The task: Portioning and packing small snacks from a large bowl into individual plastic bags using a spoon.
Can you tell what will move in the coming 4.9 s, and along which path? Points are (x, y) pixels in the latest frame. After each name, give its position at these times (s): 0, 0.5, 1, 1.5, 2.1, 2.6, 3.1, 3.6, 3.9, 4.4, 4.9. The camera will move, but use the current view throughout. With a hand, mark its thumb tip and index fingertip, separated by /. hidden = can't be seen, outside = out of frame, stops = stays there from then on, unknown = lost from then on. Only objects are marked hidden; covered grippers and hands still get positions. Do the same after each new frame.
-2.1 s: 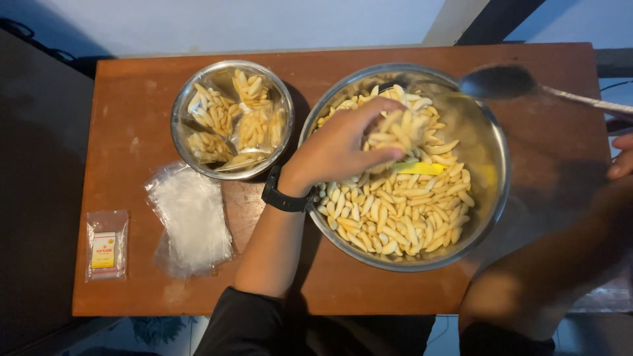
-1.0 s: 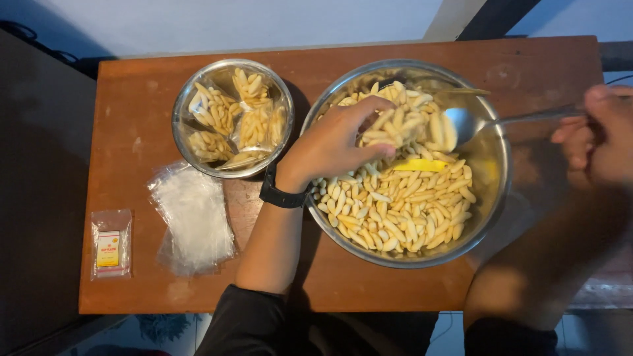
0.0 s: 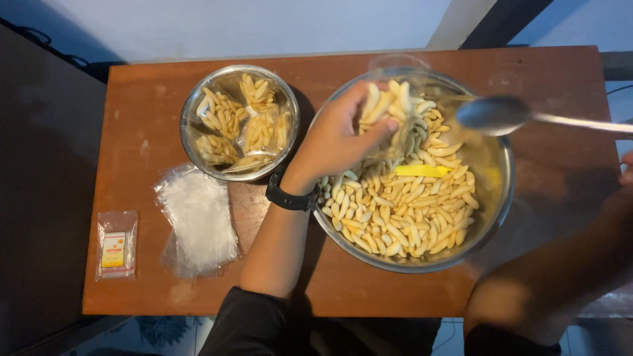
long metal spoon: (544, 118) (478, 144) (498, 94) stops
clear plastic snack bag: (387, 109) (399, 107) (429, 143) (426, 140) (424, 150) (422, 160) (423, 152) (424, 147) (423, 145) (433, 137) (430, 145)
left hand: (393, 125)/(391, 106) (411, 126)/(403, 104) (435, 161)/(434, 103) (425, 127)/(423, 116) (425, 127)/(421, 127) (429, 123)/(420, 121) (425, 126)/(424, 101) (410, 107)/(414, 105) (405, 104)/(410, 101) (422, 122)/(429, 108) (413, 111)/(416, 111)
right hand: (629, 155)/(610, 157) (515, 114)/(536, 114) (448, 138)/(450, 131) (437, 145)/(443, 120) (436, 138)/(444, 117) (446, 129)/(440, 126) (442, 142)/(444, 130) (467, 117)/(474, 116) (465, 115)/(500, 92) (463, 131)/(521, 79) (466, 129)/(478, 125)

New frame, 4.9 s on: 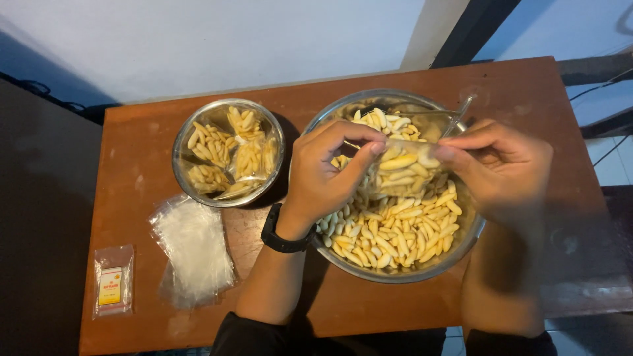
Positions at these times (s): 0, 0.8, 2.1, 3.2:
clear plastic snack bag: (401, 170) (407, 185) (397, 169) (217, 143)
left hand: (379, 143)/(383, 141) (373, 159)/(384, 170) (397, 178)/(387, 129) (207, 132)/(207, 124)
right hand: (433, 152)/(444, 148) (444, 181)/(447, 166) (420, 168)/(432, 148) (451, 144)/(452, 139)

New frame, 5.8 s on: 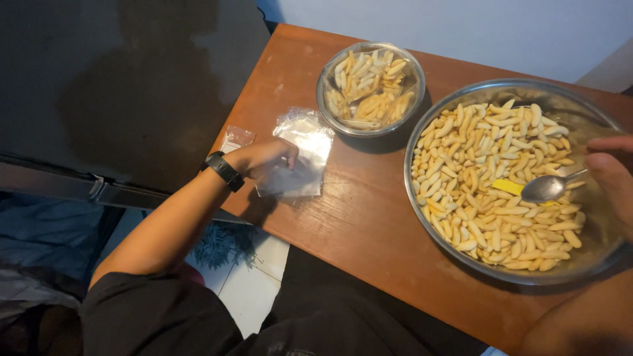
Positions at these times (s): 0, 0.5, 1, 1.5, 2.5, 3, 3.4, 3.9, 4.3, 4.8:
clear plastic snack bag: (297, 158) (323, 182) (565, 170) (553, 164) (575, 140) (596, 114) (579, 138) (581, 123) (585, 119) (595, 117)
left hand: (291, 165)/(288, 163) (343, 184)/(336, 186) (577, 163)/(572, 156) (555, 152)/(552, 151) (536, 148)/(549, 114) (540, 141)/(555, 111) (535, 134)/(558, 113) (535, 124)/(537, 110) (537, 113)/(532, 111) (537, 111)/(541, 101)
right hand: (594, 156)/(592, 146) (576, 165)/(582, 144) (594, 166)/outside (571, 165)/outside (617, 135)/outside (615, 138)/outside (611, 140)/(629, 135) outside outside outside

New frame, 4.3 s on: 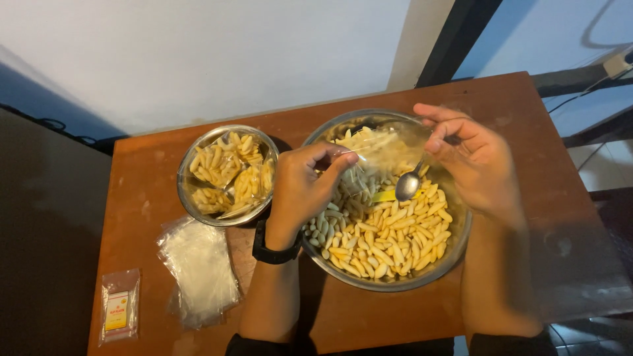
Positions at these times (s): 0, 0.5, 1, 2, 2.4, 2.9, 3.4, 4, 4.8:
long metal spoon: (420, 164) (420, 164) (420, 164) (420, 164) (420, 164) (420, 164) (419, 154) (436, 163) (405, 172)
clear plastic snack bag: (389, 148) (394, 145) (391, 142) (390, 150) (389, 153) (369, 154) (354, 160) (337, 173) (306, 196)
left hand: (356, 157)/(353, 157) (354, 160)/(354, 147) (354, 155)/(350, 151) (388, 173)/(363, 128) (386, 183)/(373, 131) (362, 168)/(358, 127) (349, 179)/(348, 138) outside/(335, 332) (319, 211)/(329, 182)
right hand: (426, 142)/(431, 148) (435, 132)/(440, 136) (435, 127)/(440, 130) (418, 147)/(420, 145) (403, 162)/(403, 164) (460, 135)/(459, 131) (430, 135)/(439, 130) (450, 151)/(453, 149) (407, 156)/(399, 166)

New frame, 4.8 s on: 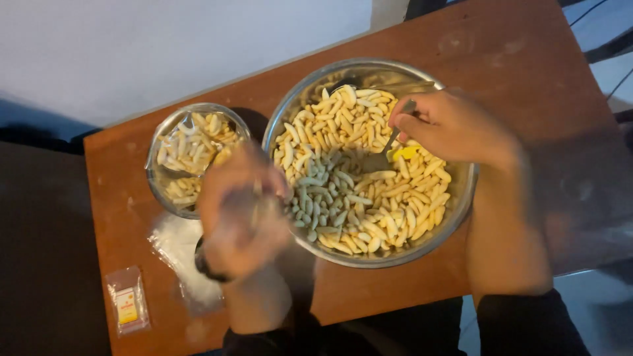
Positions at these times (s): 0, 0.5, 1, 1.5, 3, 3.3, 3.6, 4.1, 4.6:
long metal spoon: (395, 135) (410, 137) (432, 168) (413, 169) (451, 131) (433, 108) (382, 115) (419, 161) (401, 166)
clear plastic snack bag: (252, 208) (333, 144) (330, 155) (336, 158) (327, 152) (337, 158) (337, 150) (334, 139) (341, 142)
left hand: (271, 224)/(279, 185) (313, 160)/(316, 126) (309, 180)/(314, 145) (322, 185)/(323, 145) (328, 177)/(322, 135) (337, 179)/(329, 150) (339, 173)/(327, 135) (341, 165)/(329, 130) (341, 174)/(337, 128)
right hand: (394, 117)/(387, 128) (435, 120)/(424, 129) (459, 141)/(445, 160) (437, 145)/(425, 163) (491, 98)/(468, 118) (473, 70)/(448, 97) (418, 79)/(403, 106) (440, 140)/(433, 155) (417, 147)/(406, 157)

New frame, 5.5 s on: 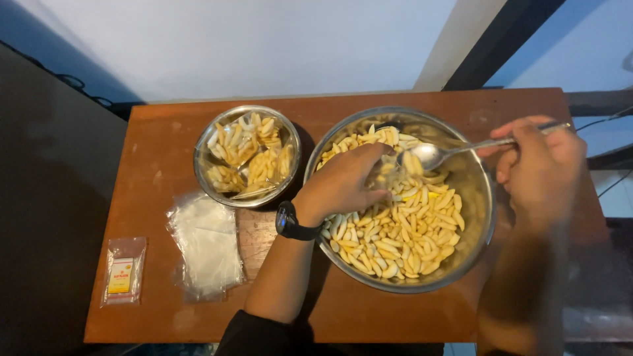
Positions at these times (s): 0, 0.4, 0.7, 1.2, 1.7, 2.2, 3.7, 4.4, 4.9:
long metal spoon: (480, 145) (499, 152) (424, 169) (411, 190) (434, 181) (500, 159) (474, 186) (430, 178) (428, 188)
clear plastic snack bag: (388, 172) (377, 152) (367, 136) (375, 154) (378, 162) (398, 181) (392, 179) (390, 165) (385, 166)
left hand: (388, 196)/(392, 156) (387, 175)/(382, 137) (378, 159)/(361, 120) (380, 176)/(376, 134) (382, 185)/(380, 143) (396, 203)/(401, 166) (401, 202)/(408, 146) (395, 185)/(391, 137) (392, 189)/(388, 142)
right hand: (517, 122)/(495, 136) (548, 140)/(520, 146) (441, 156)/(429, 168) (418, 177)/(408, 186) (455, 158)/(439, 171) (536, 137)/(512, 152) (521, 196)/(498, 191) (445, 159)/(435, 172) (446, 163)/(433, 176)

